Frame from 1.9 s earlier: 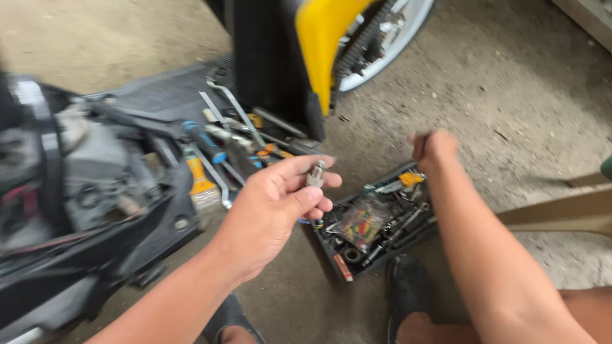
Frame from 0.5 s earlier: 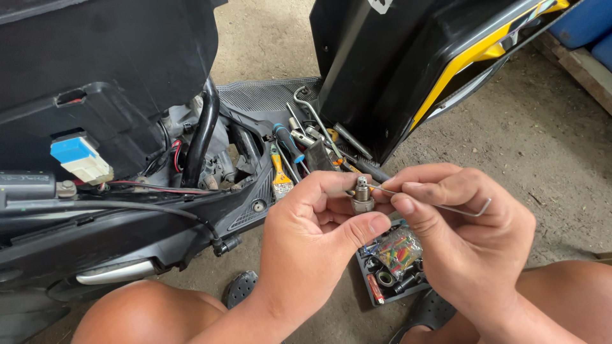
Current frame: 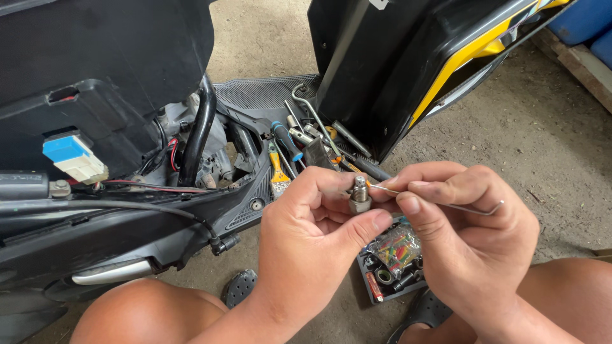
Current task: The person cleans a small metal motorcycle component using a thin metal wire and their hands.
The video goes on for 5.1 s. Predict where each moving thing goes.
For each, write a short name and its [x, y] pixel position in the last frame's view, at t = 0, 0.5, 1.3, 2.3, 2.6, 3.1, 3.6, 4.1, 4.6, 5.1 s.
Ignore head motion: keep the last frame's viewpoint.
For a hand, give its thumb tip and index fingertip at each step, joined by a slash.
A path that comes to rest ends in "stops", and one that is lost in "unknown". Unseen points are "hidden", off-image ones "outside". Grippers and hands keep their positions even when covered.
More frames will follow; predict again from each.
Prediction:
small threaded metal sensor: [360, 197] [364, 198] [355, 197] [324, 212] [314, 216] [311, 192] [300, 205] stops
thin bent metal wire: [437, 203] [441, 200] [438, 200] [407, 224] [398, 228] [367, 215] [374, 213] [380, 212] [374, 219] [373, 222]
left hand: [383, 214]/[367, 192] [388, 213]/[370, 190] [380, 210]/[362, 198] [361, 219]/[321, 205] [347, 227]/[315, 198] [312, 205]/[308, 186] [280, 198]/[299, 175] [279, 200]/[300, 180] [287, 202]/[300, 185] [286, 203]/[297, 189]
right hand: [410, 201]/[422, 208] [412, 200]/[423, 204] [409, 198]/[422, 205] [372, 207]/[392, 218] [361, 205]/[383, 222] [332, 190]/[356, 208] [339, 204]/[360, 215] [345, 205]/[374, 211] [336, 210]/[358, 224] [331, 207]/[357, 222]

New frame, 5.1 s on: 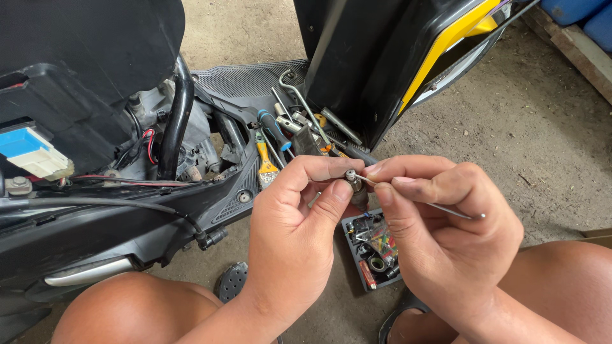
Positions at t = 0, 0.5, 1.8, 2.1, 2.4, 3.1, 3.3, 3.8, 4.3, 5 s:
small threaded metal sensor: [357, 188] [348, 189] [348, 186] [339, 178] [343, 179] [342, 182] [341, 182] [341, 174] [341, 176] [332, 170]
thin bent metal wire: [423, 202] [412, 221] [400, 241] [415, 198] [410, 195] [400, 217] [382, 236] [405, 186] [405, 192] [400, 167]
left hand: [345, 182]/[355, 172] [359, 192]/[348, 176] [356, 189]/[345, 171] [348, 187]/[342, 161] [355, 188]/[347, 163] [354, 184]/[343, 163] [346, 183]/[340, 162] [348, 184]/[342, 153] [353, 185]/[344, 159] [337, 172]/[337, 147]
right hand: [386, 188]/[408, 201] [364, 184]/[394, 206] [355, 190]/[381, 207] [377, 184]/[401, 193] [373, 180]/[397, 193] [358, 179]/[387, 203] [354, 182]/[369, 198] [375, 179]/[392, 192] [371, 175]/[391, 187] [378, 162]/[391, 165]

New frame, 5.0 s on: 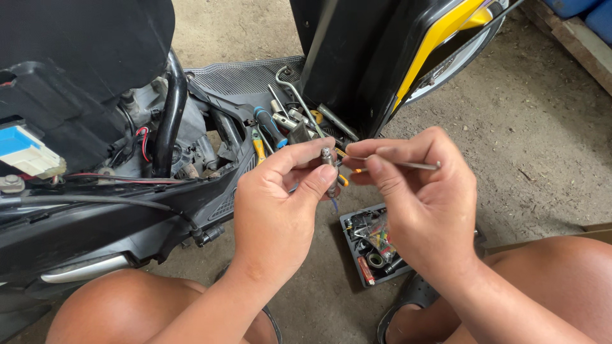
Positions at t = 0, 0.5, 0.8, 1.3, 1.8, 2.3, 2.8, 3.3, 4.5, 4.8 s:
small threaded metal sensor: [329, 166] [339, 166] [317, 200] [318, 195] [346, 166] [345, 168] [341, 173] [347, 179] stops
thin bent metal wire: [397, 162] [363, 161] [337, 210] [342, 215] [381, 158] [389, 162] [409, 178] [426, 158] [421, 184] [423, 189]
left hand: [333, 168]/[333, 143] [324, 163]/[330, 142] [238, 138]/[314, 124] [238, 137]/[315, 123] [304, 158]/[320, 156] [341, 171]/[354, 150] [336, 171]/[354, 156] [336, 173]/[365, 155] [345, 182]/[367, 160] [341, 181]/[365, 161]
right hand: [374, 158]/[387, 161] [335, 191]/[352, 165] [334, 209]/[332, 201] [338, 212]/[330, 202] [351, 189]/[367, 181] [349, 191]/[364, 182] [434, 143]/[388, 160] [417, 164]/[422, 162] [399, 176]/[422, 174] [386, 184]/[392, 198]

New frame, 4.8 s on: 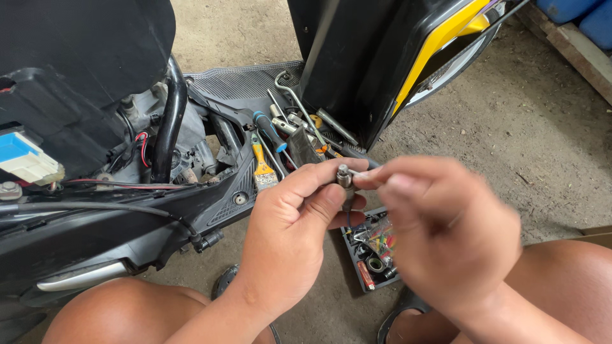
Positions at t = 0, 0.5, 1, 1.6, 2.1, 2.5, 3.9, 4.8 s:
small threaded metal sensor: [346, 185] [348, 186] [331, 172] [369, 182] [324, 207] [363, 182] [343, 174] [340, 178]
thin bent metal wire: [421, 193] [419, 184] [418, 197] [418, 212] [407, 210] [400, 208] [386, 202] [426, 143]
left hand: [340, 185]/[363, 165] [339, 182]/[367, 162] [319, 170]/[340, 149] [244, 149]/[328, 129] [247, 150]/[326, 134] [256, 149]/[335, 135] [347, 192]/[356, 165] [356, 199]/[348, 176]
right hand: [384, 188]/[390, 202] [399, 179]/[424, 181] [399, 170]/[392, 158] [353, 201]/[370, 181] [358, 201]/[383, 191] [350, 207]/[354, 189] [356, 203]/[363, 203] [424, 151]/[391, 142]

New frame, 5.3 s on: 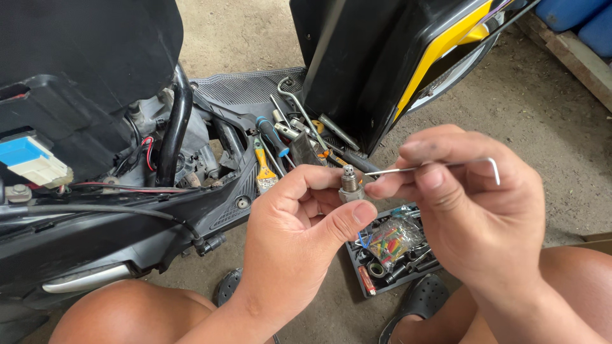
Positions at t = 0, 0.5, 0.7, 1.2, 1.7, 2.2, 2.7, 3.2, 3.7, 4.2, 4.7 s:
small threaded metal sensor: [350, 186] [355, 191] [354, 193] [352, 194] [349, 195] [345, 192] [349, 194] [344, 198] [345, 201] [341, 169] [350, 191]
thin bent metal wire: [435, 166] [428, 178] [428, 180] [432, 179] [420, 200] [432, 199] [431, 191] [428, 193] [419, 204] [417, 187] [395, 164]
left hand: [368, 210]/[357, 186] [371, 215]/[356, 196] [373, 216]/[356, 199] [374, 213]/[349, 202] [375, 209]/[342, 204] [365, 202]/[339, 203] [372, 209]/[348, 204] [373, 207]/[334, 203] [370, 206]/[332, 207] [354, 189]/[332, 200] [368, 204]/[348, 176]
right hand: [434, 168]/[418, 157] [424, 178]/[415, 167] [420, 180]/[411, 167] [426, 182]/[417, 176] [402, 194]/[403, 179] [414, 190]/[418, 181] [410, 194]/[413, 179] [408, 194]/[410, 180] [396, 196]/[398, 184] [398, 188]/[402, 177] [372, 183]/[361, 174]

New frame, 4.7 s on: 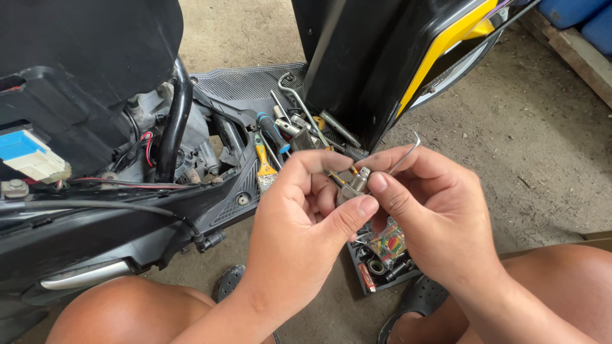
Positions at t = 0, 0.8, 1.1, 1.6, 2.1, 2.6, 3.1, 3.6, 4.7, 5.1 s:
thin bent metal wire: [400, 160] [443, 181] [443, 191] [439, 197] [435, 202] [440, 190] [440, 191] [439, 199] [441, 180] [430, 188]
left hand: [372, 200]/[352, 172] [353, 186]/[360, 173] [358, 189]/[361, 177] [364, 195]/[357, 184] [364, 196]/[353, 187] [352, 187]/[359, 186] [347, 187]/[362, 188] [359, 196]/[365, 191] [341, 180]/[360, 184] [347, 187]/[361, 185]
right hand: [376, 179]/[365, 170] [429, 180]/[432, 172] [418, 190]/[427, 183] [414, 192]/[423, 192] [400, 187]/[408, 208] [420, 186]/[422, 190] [420, 187]/[421, 191] [414, 187]/[422, 190] [416, 169]/[424, 178] [405, 184]/[415, 193]

